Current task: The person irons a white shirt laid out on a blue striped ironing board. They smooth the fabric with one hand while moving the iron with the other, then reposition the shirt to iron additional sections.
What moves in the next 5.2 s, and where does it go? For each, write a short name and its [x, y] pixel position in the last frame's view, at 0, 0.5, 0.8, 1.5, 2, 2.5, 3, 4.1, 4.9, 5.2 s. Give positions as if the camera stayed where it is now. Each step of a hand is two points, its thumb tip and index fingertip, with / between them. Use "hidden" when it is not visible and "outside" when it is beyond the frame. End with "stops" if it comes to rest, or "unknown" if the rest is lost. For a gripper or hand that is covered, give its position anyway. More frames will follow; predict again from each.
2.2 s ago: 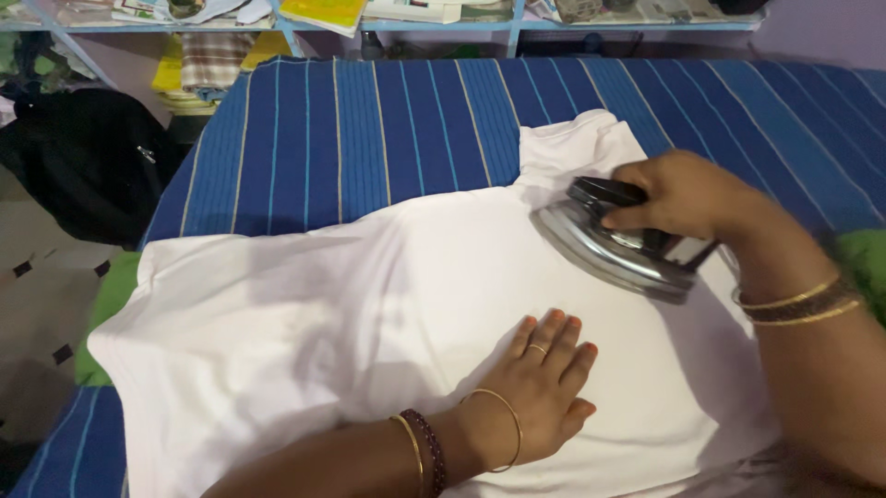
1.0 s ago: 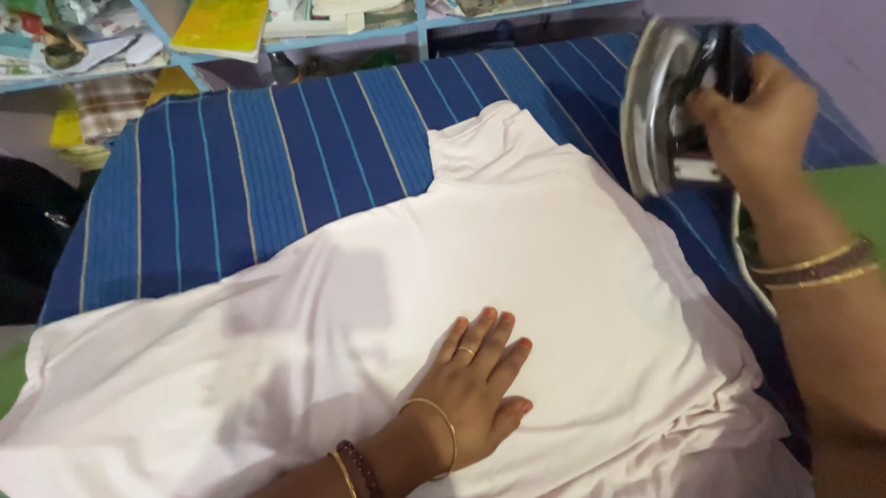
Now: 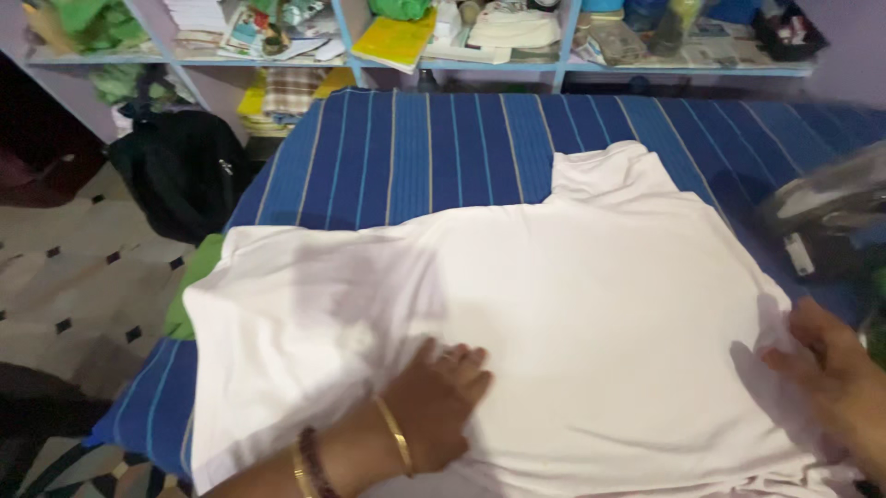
chrome iron with black handle: [828, 221] [828, 221] [828, 221] [828, 221] [857, 195] [722, 342] [643, 251] [663, 238] [628, 282] [581, 251]
white T-shirt: [491, 332] [496, 337] [499, 352] [500, 414] stops
left hand: [461, 435]/[485, 375] [426, 406]/[431, 391] [425, 399]/[428, 389] [478, 446]/[491, 414] [558, 408]/[558, 329] [558, 419]/[547, 336] stops
right hand: [781, 342]/[794, 327] [773, 331]/[788, 299] [801, 344]/[813, 316] [867, 343]/outside [846, 227]/[882, 206] [732, 298]/[754, 299] [642, 217]/[668, 217] [664, 199]/[687, 195] [636, 268]/[646, 252] [584, 232]/[593, 215]

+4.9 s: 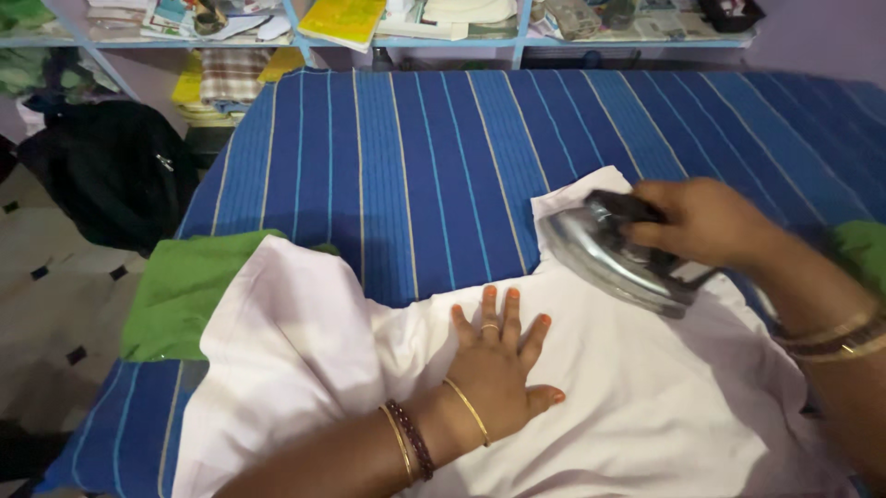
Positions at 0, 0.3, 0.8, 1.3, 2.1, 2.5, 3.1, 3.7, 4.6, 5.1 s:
chrome iron with black handle: [623, 253] [572, 229] [622, 236] [616, 243] [575, 216] [605, 203] [617, 210] [530, 202] [656, 246] [647, 242]
right hand: [626, 239]/[632, 222] [571, 206]/[577, 188] [631, 214]/[627, 197] [620, 228]/[622, 208] [571, 192]/[583, 173] [610, 182]/[615, 163] [623, 194]/[621, 180] [525, 171]/[535, 166] [666, 233]/[663, 218] [653, 229]/[650, 214]

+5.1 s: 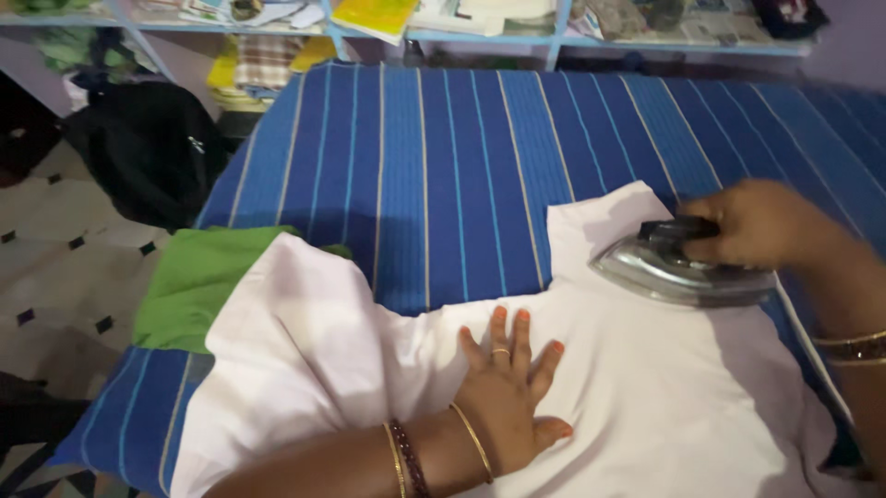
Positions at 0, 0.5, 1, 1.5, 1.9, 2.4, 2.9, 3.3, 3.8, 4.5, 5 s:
chrome iron with black handle: [681, 264] [612, 258] [589, 255] [615, 256] [675, 259] [628, 259] [599, 232] [618, 221] [687, 210] [792, 194] [862, 139]
right hand: [688, 254]/[686, 236] [612, 240]/[615, 223] [583, 229]/[596, 216] [615, 232]/[629, 220] [680, 240]/[676, 219] [632, 241]/[638, 228] [602, 203]/[620, 190] [622, 192]/[639, 178] [702, 179]/[718, 165] [807, 159]/[836, 145] outside

